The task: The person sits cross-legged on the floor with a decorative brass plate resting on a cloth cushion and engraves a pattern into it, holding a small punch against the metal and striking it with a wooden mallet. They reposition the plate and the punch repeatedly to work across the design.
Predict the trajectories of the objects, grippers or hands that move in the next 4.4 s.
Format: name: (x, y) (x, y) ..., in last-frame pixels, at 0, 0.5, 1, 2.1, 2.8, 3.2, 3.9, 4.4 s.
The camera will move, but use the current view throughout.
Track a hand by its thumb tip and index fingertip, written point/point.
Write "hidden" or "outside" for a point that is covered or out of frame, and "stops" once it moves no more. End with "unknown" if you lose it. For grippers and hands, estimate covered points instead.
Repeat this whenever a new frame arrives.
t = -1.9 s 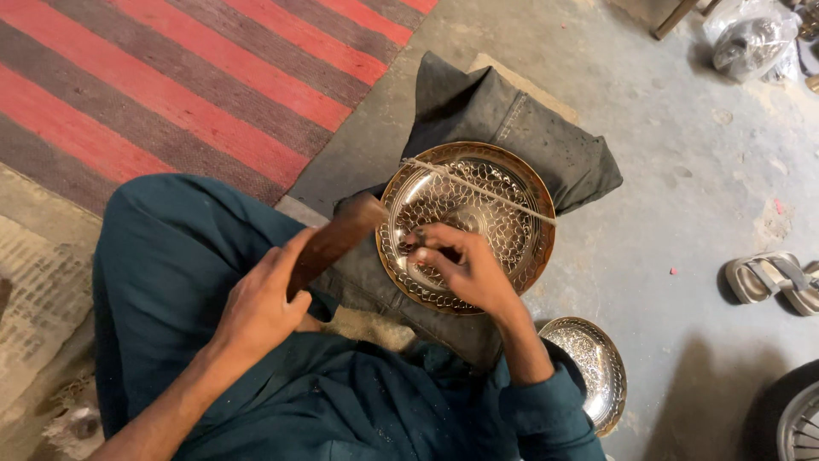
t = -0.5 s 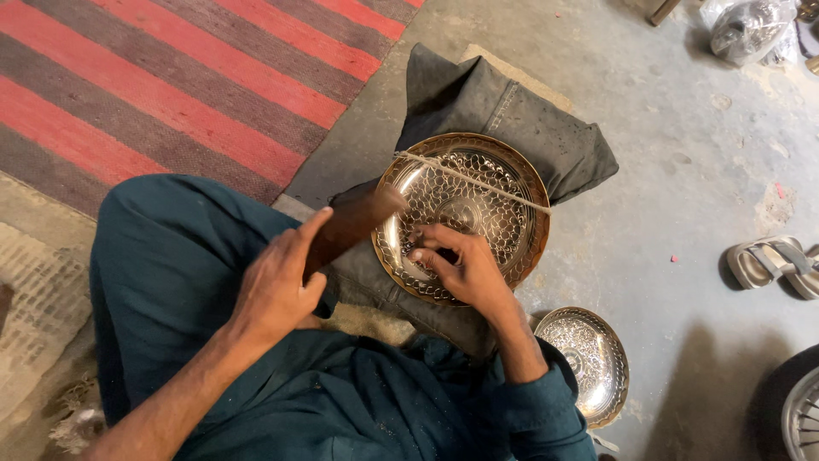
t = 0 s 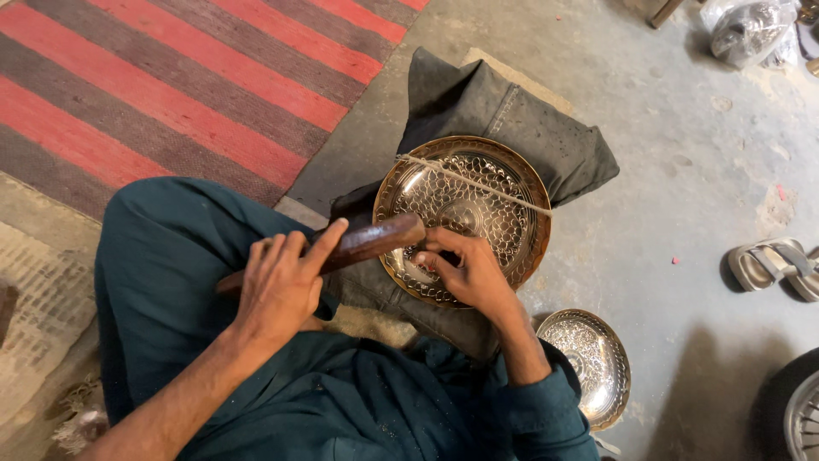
wooden mallet: (330, 252) (340, 234) (329, 250) (345, 256) (334, 249) (337, 259) (291, 334) (315, 305)
small metal punch with red band: (421, 245) (419, 243) (423, 249) (411, 241) (407, 247) (406, 250) (550, 337) (529, 326)
left hand: (318, 275)/(335, 215) (317, 270)/(333, 211) (321, 271)/(338, 211) (337, 301)/(336, 234) (320, 299)/(320, 232) (318, 300)/(322, 234) (277, 391)/(271, 326) (422, 339)/(442, 291)
right hand: (420, 257)/(418, 240) (421, 257)/(417, 239) (428, 258)/(419, 238) (420, 258)/(411, 239) (416, 260)/(405, 246) (417, 261)/(403, 246) (564, 317)/(558, 314) (522, 331)/(531, 328)

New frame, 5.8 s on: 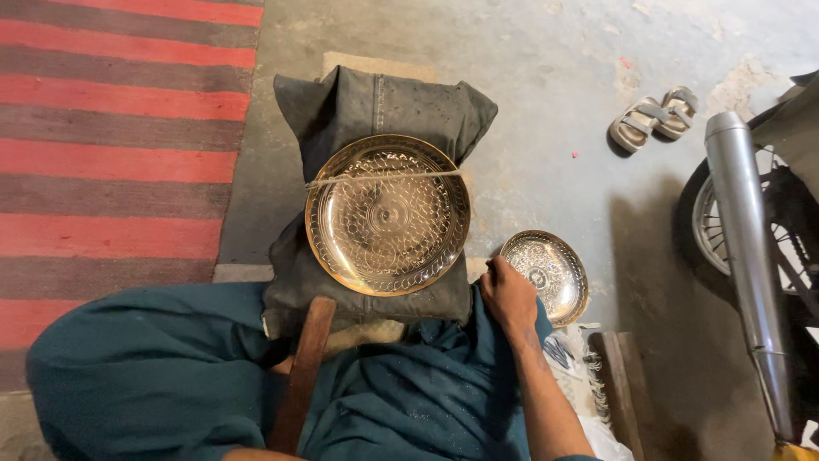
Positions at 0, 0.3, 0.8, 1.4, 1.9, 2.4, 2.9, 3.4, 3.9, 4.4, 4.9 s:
wooden mallet: (302, 376) (302, 376) (302, 376) (305, 379) (313, 374) (313, 374) (295, 344) (272, 291) (273, 262) (265, 272) (257, 284)
small metal punch with red band: (491, 264) (490, 262) (501, 270) (450, 276) (478, 273) (389, 239) (339, 221) stops
left hand: outside outside (332, 348)/(335, 307) (315, 428)/(287, 381) (316, 282)/(307, 258) (309, 287)/(294, 263) (320, 388)/(285, 354) (287, 334)/(245, 281) (285, 302)/(241, 246) (274, 299)/(245, 246) (253, 292)/(248, 243)
right hand: (487, 272)/(491, 264) (486, 271)/(492, 263) (498, 275)/(502, 269) (452, 278)/(459, 264) (478, 268)/(482, 255) (396, 250)/(386, 224) (346, 231)/(333, 218) (346, 228)/(332, 207) (343, 225)/(333, 203) (342, 226)/(329, 207) (344, 227)/(337, 218)

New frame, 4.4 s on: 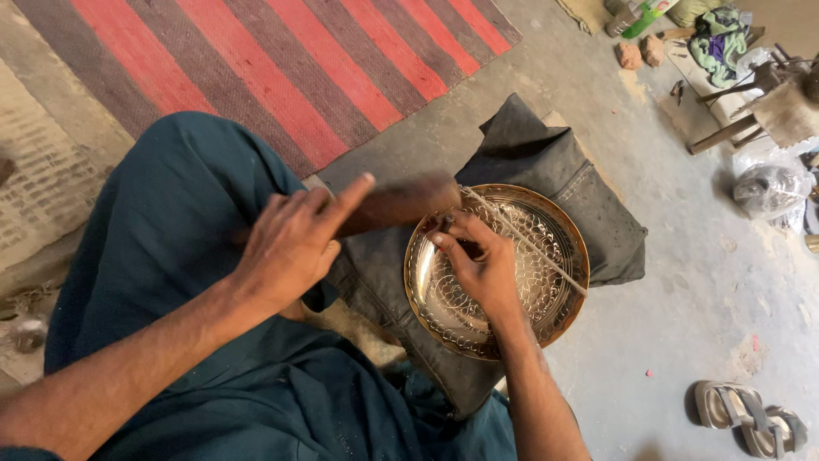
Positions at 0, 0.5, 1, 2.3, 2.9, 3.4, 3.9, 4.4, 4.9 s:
wooden mallet: (358, 211) (344, 214) (351, 214) (355, 209) (340, 210) (341, 206) (348, 261) (355, 243) (348, 238)
left hand: (337, 237)/(365, 179) (329, 216)/(369, 179) (331, 228)/(367, 183) (332, 239)/(364, 174) (322, 217)/(367, 178) (318, 240)/(342, 172) (331, 310)/(333, 240) (331, 286)/(336, 219) (324, 263)/(349, 203)
right hand: (436, 236)/(442, 213) (437, 238)/(439, 227) (439, 240)/(437, 228) (438, 237)/(441, 213) (435, 237)/(435, 220) (442, 228)/(442, 231) (432, 247)/(432, 225) (433, 245)/(434, 216) (432, 247)/(432, 222)

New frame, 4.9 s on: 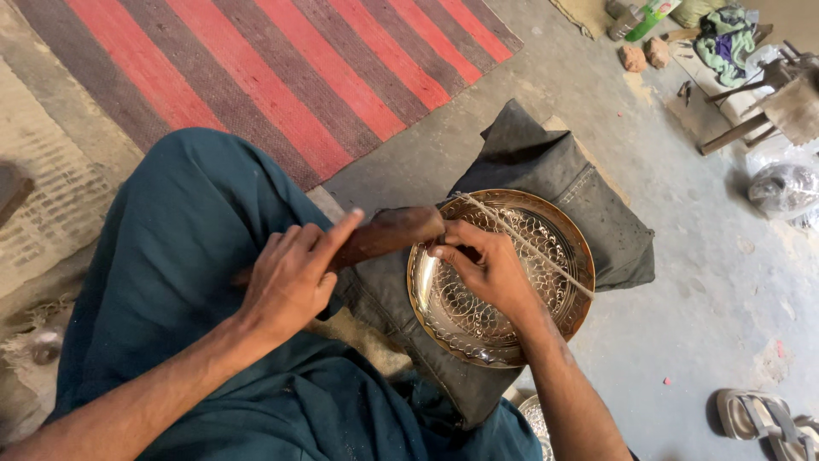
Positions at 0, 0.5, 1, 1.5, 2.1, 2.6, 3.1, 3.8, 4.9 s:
wooden mallet: (352, 246) (351, 244) (355, 233) (343, 244) (342, 241) (369, 233) (348, 250) (316, 246) (277, 379)
small metal punch with red band: (436, 241) (437, 243) (436, 237) (436, 246) (436, 244) (439, 233) (432, 245) (475, 238) hidden
left hand: (329, 272)/(352, 212) (329, 271)/(357, 215) (331, 263)/(345, 199) (323, 264)/(358, 210) (326, 257)/(360, 204) (344, 279)/(356, 207) (321, 274)/(351, 218) (301, 308)/(299, 230) (324, 271)/(358, 243)
right hand: (436, 253)/(436, 229) (438, 253)/(437, 234) (437, 253)/(434, 228) (439, 256)/(434, 238) (442, 254)/(436, 237) (442, 249)/(443, 222) (430, 255)/(425, 244) (473, 254)/(470, 236) (509, 262)/(517, 273)

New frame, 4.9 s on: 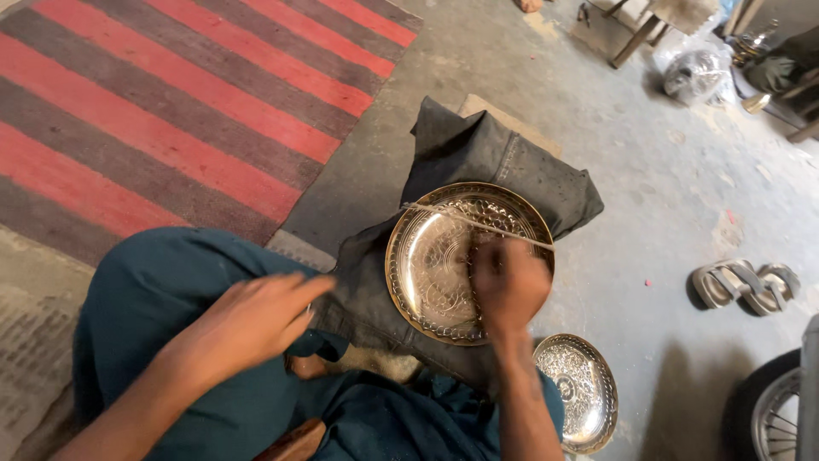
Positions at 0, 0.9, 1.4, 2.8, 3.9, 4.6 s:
left hand: (314, 315)/(335, 277) (394, 300)/(380, 272) (398, 222)/(401, 205) (371, 260)/(370, 257) (385, 207)/(402, 193) (397, 186)/(414, 171)
right hand: (477, 243)/(488, 250) (478, 321)/(491, 308) (458, 330)/(470, 310) (458, 318)/(444, 311) (501, 296)/(492, 291) (552, 250)/(528, 252)

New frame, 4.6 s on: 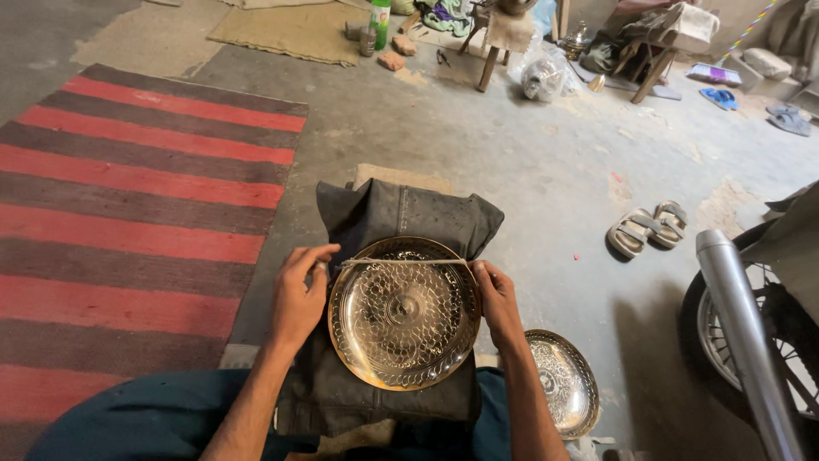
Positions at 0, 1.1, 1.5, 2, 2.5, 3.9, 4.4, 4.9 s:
wooden mallet: outside outside outside outside outside (276, 391) (279, 385) (274, 392)
small metal punch with red band: hidden hidden hidden (519, 317) (363, 323) (350, 315) (354, 318) (356, 322)
beige string: (407, 261) (411, 278) stops
left hand: (324, 264)/(334, 245) (346, 254)/(344, 268) (342, 259)/(341, 276) outside outside (282, 424)/(258, 376) (276, 408)/(270, 347) (282, 398)/(269, 342)
right hand: (480, 266)/(463, 274) (489, 281)/(476, 295) (488, 279)/(475, 293) (523, 327)/(517, 312) (368, 337)/(358, 325) (358, 327)/(348, 309) stops

